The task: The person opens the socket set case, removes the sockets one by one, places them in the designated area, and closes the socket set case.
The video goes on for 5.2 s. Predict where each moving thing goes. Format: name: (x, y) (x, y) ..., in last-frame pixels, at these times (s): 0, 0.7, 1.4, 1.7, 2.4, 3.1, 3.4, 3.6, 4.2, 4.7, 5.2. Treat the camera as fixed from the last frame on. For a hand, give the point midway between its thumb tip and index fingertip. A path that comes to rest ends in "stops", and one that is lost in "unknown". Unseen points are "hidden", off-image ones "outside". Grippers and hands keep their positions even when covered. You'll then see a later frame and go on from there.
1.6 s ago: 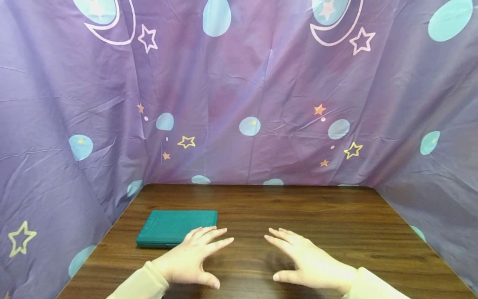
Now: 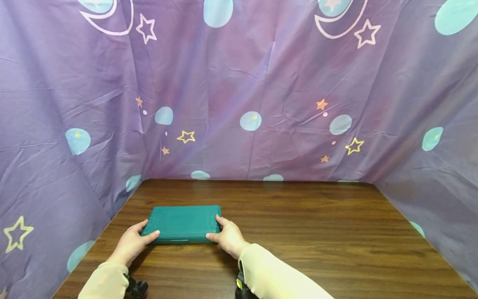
teal plastic socket set case: (182, 224) (217, 222) (246, 221) (257, 223) stops
left hand: (163, 223) (196, 221) unknown
right hand: (219, 223) (252, 223) (283, 224) (292, 225) (294, 225) (274, 238) (263, 241) (263, 235) (263, 236) (264, 237) (264, 242)

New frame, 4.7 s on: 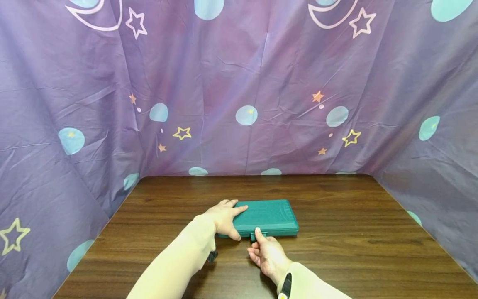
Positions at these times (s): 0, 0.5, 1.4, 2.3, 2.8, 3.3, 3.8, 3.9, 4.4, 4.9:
teal plastic socket set case: (258, 218) (257, 220) (256, 223) (255, 224) (255, 224) (254, 223) (250, 217) (250, 219) (248, 220) (247, 225)
left hand: (251, 220) (252, 223) (244, 223) (242, 229) (245, 256) (244, 256) (239, 262) (238, 264) (235, 267) (231, 269)
right hand: (262, 231) (262, 236) (281, 225) (279, 224) (278, 215) (279, 198) (283, 178) (283, 177) (285, 196) (284, 203)

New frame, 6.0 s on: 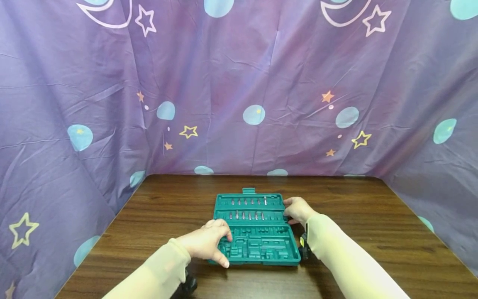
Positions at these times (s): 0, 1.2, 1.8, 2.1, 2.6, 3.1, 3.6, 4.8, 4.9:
small silver bit socket: (266, 201) (266, 201) (263, 201) (263, 201) (264, 199) (266, 195) (284, 188) (292, 205) (292, 205)
right hand: (290, 208) (285, 200) (270, 201) (271, 203) (271, 201) (271, 197) (288, 190) (296, 205) (296, 205)

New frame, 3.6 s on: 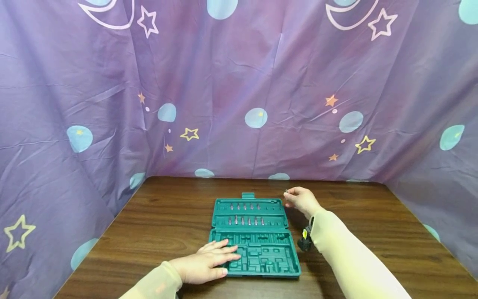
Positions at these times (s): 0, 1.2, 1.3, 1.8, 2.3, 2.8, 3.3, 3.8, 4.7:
small silver bit socket: (285, 194) (293, 210) stops
right hand: (290, 195) (298, 210) (297, 210) (298, 209) (284, 197) (266, 204) stops

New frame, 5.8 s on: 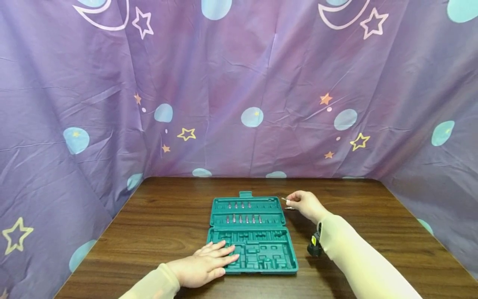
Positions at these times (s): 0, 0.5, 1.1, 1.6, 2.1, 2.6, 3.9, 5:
small silver bit socket: (286, 200) (291, 213) stops
right hand: (292, 201) (298, 212) (298, 210) (291, 201) (259, 202) (255, 204) (255, 204) (258, 200)

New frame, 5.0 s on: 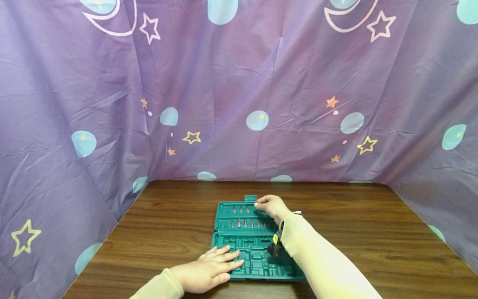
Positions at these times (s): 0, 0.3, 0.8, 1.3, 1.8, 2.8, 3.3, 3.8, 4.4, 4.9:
small silver bit socket: (256, 203) (267, 201) (291, 208) (297, 221) stops
right hand: (263, 203) (274, 203) (297, 209) (305, 221) (306, 219) (269, 203) (254, 209) (253, 208) (254, 206) (257, 200)

